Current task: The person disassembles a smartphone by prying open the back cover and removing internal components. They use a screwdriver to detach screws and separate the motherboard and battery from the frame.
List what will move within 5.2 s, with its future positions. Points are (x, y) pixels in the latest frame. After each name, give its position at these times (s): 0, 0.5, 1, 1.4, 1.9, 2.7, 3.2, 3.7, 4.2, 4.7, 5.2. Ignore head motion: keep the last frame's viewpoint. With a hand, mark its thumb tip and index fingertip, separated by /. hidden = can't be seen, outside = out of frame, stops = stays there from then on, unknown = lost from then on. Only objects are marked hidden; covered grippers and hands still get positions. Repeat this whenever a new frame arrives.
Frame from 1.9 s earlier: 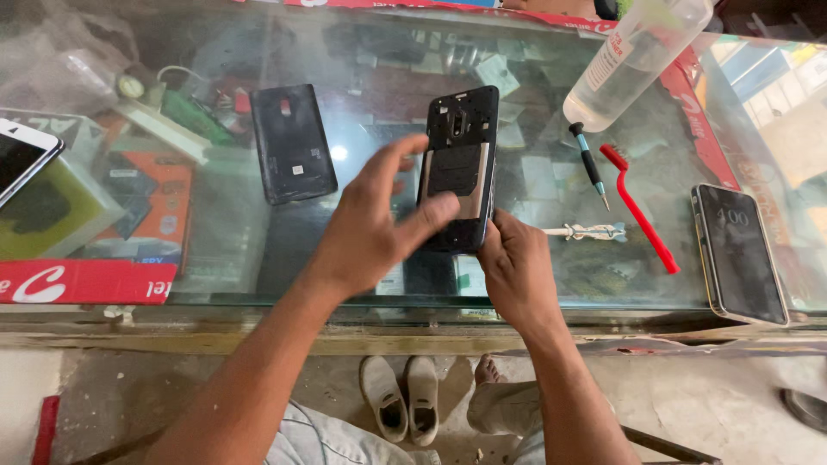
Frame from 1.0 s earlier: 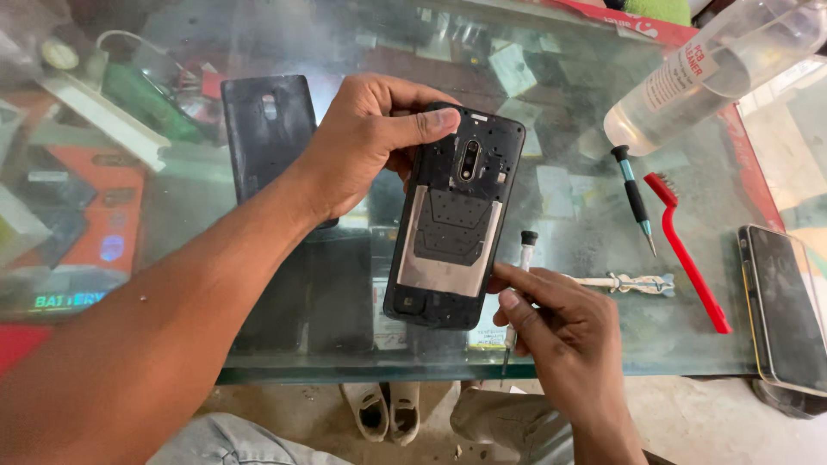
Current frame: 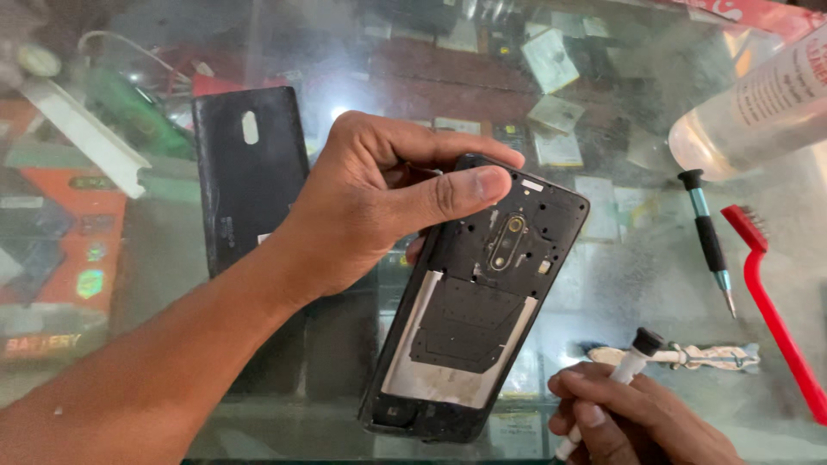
black phone midframe with metal plate: (473, 304) (464, 304) (477, 301) (473, 299) (468, 315) (463, 314) (457, 321) (457, 312) (454, 310) (459, 318) (460, 317)
smartphone body with battery and motherboard: (472, 307) (463, 308) (475, 306) (472, 303) (466, 319) (462, 317) (456, 325) (455, 316) (452, 314) (457, 322) (458, 321)
white screwdriver with black cap: (610, 394) (605, 391) (604, 387) (599, 384) (632, 398) (725, 357) (611, 151) (596, 162) (590, 187) (608, 196) (596, 183)
left hand: (492, 186)/(515, 170) (483, 187)/(507, 170) (488, 171)/(512, 161) (486, 170)/(507, 163) (497, 222)/(504, 181) (470, 220)/(476, 201) (472, 225)/(473, 207) (466, 216)/(479, 190) (462, 228)/(477, 195) stops
right hand: (590, 406)/(573, 385) (591, 398)/(574, 381) (587, 392)/(573, 375) (584, 394)/(571, 378) (647, 404)/(634, 363) (771, 387)/(745, 356) (617, 162)/(618, 158) (569, 183)/(674, 129) (537, 201)/(668, 142) (552, 233)/(678, 149) (543, 218)/(657, 122)

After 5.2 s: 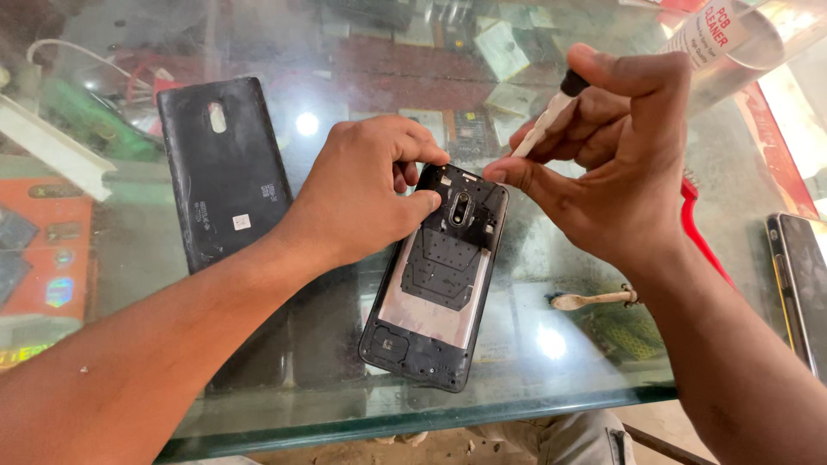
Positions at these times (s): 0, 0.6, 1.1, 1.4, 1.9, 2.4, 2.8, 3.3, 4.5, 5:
white screwdriver with black cap: (539, 130) (544, 137) (538, 133) (541, 128) (538, 129) (540, 133) (532, 130) (533, 130) (556, 132) (557, 128)
left hand: (432, 196)/(442, 162) (432, 200)/(443, 164) (433, 200)/(445, 167) (434, 200)/(448, 166) (436, 201)/(450, 167) (439, 202)/(451, 168) (434, 203)/(446, 169) (435, 205)/(446, 170) (410, 167)/(427, 137) (407, 170)/(426, 142)
right hand: (498, 172)/(581, 67) (507, 159)/(589, 76) (516, 167)/(572, 68) (506, 176)/(578, 59) (501, 187)/(576, 63) (503, 164)/(557, 49) (505, 166)/(557, 55) (497, 193)/(556, 77) (519, 158)/(595, 63) (530, 153)/(591, 71)

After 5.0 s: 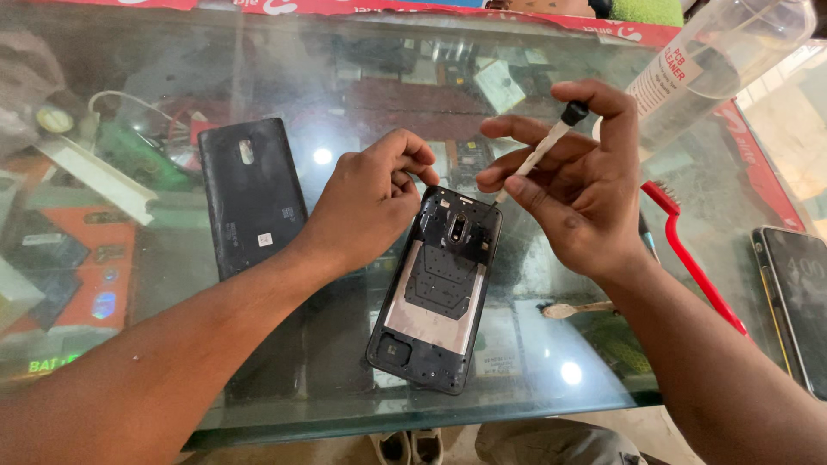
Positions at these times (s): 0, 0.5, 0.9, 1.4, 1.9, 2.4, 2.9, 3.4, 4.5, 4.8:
black phone midframe with metal plate: (434, 289) (434, 289) (434, 289) (434, 290) (432, 290) (424, 290) (425, 261) (435, 239) (436, 234) (427, 232)
smartphone body with battery and motherboard: (433, 293) (433, 293) (432, 293) (432, 294) (431, 294) (423, 295) (425, 269) (435, 253) (436, 252) (434, 266)
white screwdriver with black cap: (539, 152) (537, 156) (529, 161) (516, 165) (520, 159) (549, 113) (532, 135) (496, 182) (482, 145) (483, 141)
left hand: (408, 192)/(425, 167) (411, 193)/(425, 167) (410, 195)/(426, 167) (407, 195)/(424, 169) (408, 195)/(423, 168) (469, 277)/(431, 164) (453, 282)/(431, 157) (473, 239)/(437, 143) (483, 238)/(441, 148) (483, 232)/(456, 140)
right hand: (517, 174)/(564, 104) (515, 179)/(565, 105) (496, 192)/(548, 112) (489, 196)/(520, 111) (496, 187)/(533, 105) (543, 123)/(524, 111) (500, 151)/(499, 118) (486, 212)/(462, 146) (491, 210)/(459, 145) (486, 215)/(454, 145)

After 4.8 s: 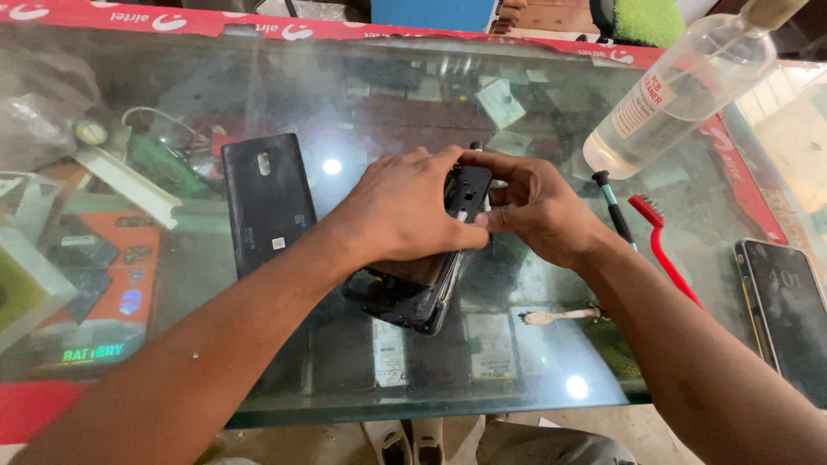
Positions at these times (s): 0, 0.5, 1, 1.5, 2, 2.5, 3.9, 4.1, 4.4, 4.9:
black phone midframe with metal plate: (426, 239) (401, 212) (344, 211) (352, 216) (346, 236) (354, 247) (559, 187) (573, 212) (585, 225) (554, 205)
smartphone body with battery and motherboard: (433, 271) (427, 258) (452, 269) (451, 264) (461, 266) (461, 269) (447, 278) stops
white screwdriver with black cap: (479, 155) (488, 174) (496, 191) (508, 184) (518, 182) (518, 171) hidden (559, 96) (563, 100) (547, 96)
small black phone component: hidden hidden hidden hidden hidden hidden (379, 182) (415, 188) (508, 205) (513, 213)
left hand: (479, 238)/(455, 154) (466, 187)/(453, 162) (376, 143)/(406, 170) (360, 149)/(409, 131) (361, 148)/(370, 164) (373, 158)/(376, 176) (379, 160)/(384, 137) (409, 166)/(409, 143) (509, 182)/(513, 173) (389, 162)/(392, 148)
right hand: (482, 224)/(453, 159) (481, 229)/(453, 173) (492, 232)/(456, 185) (482, 215)/(462, 173) (494, 214)/(470, 173) (491, 211)/(472, 175) (589, 111)/(574, 117) (593, 119)/(567, 127) (601, 125)/(568, 128) (573, 124)/(549, 133)

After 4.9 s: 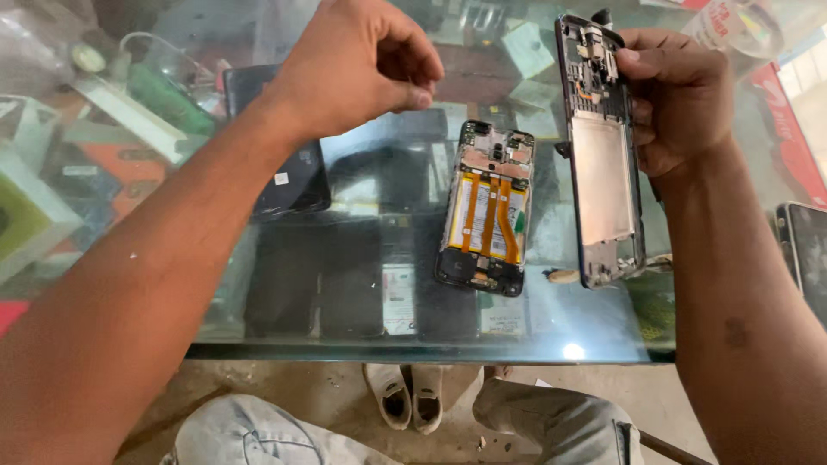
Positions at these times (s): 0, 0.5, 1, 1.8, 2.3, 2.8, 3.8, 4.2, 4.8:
black phone midframe with metal plate: (600, 152) (519, 118) (491, 64) (471, 119) (447, 120) (441, 125) (439, 128) (457, 131) (439, 107)
white screwdriver with black cap: (606, 23) (595, 84) (607, 62) (561, 89) (551, 49) (553, 75) (559, 75) (542, 34) (561, 94)
left hand: (423, 95)/(427, 79) (359, 220)/(354, 204) (353, 296)/(350, 300) (282, 151)/(275, 132) (381, 184)/(392, 144) (370, 190)/(376, 156) (411, 110)/(469, 103) (426, 133)/(448, 81) (409, 121)/(428, 61)
right hand: (633, 57)/(603, 68) (594, 53)/(585, 66) (604, 20)/(606, 38) (540, 59)/(550, 64) (525, 66)/(525, 70) (525, 84)/(521, 68) (521, 77)/(521, 70) (535, 85)/(525, 79) (572, 61)/(535, 60)

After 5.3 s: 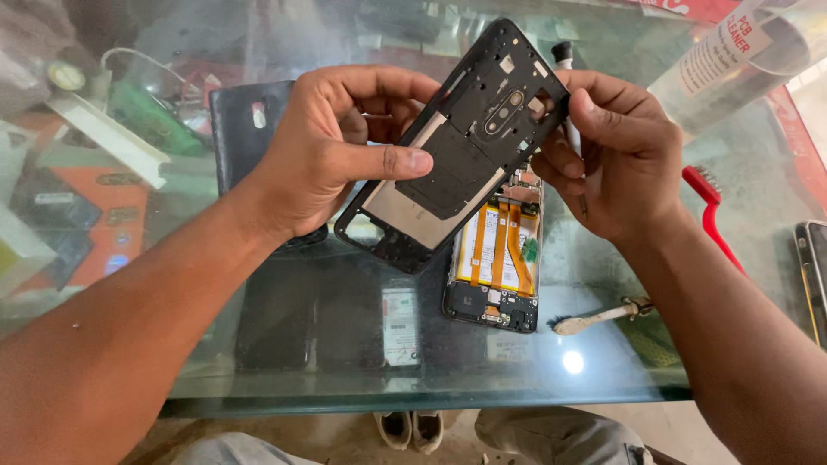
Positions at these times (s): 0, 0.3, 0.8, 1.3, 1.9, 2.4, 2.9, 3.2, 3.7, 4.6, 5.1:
black phone midframe with metal plate: (451, 147) (455, 148) (455, 151) (455, 153) (454, 153) (456, 152) (451, 152) (449, 150) (468, 152) (417, 145) (414, 148)
white screwdriver with black cap: (572, 129) (567, 128) (567, 130) (568, 127) (566, 127) (562, 127) (571, 118) (593, 101) (600, 103) (613, 107) (589, 109)
left hand: (423, 167)/(441, 102) (426, 170)/(443, 105) (426, 170)/(446, 110) (425, 169)/(442, 107) (425, 169)/(442, 106) (426, 171)/(443, 108) (425, 171)/(440, 109) (421, 172)/(433, 111) (445, 170)/(439, 94) (360, 107)/(459, 103) (355, 105)/(467, 103)
right hand: (586, 94)/(552, 99) (587, 88)/(547, 105) (586, 87)/(544, 97) (587, 81)/(542, 100) (584, 87)/(545, 84) (589, 82)/(535, 87) (606, 61)/(539, 91) (617, 45)/(558, 80) (533, 126)/(522, 119) (601, 87)/(571, 69) (566, 88)/(538, 86)

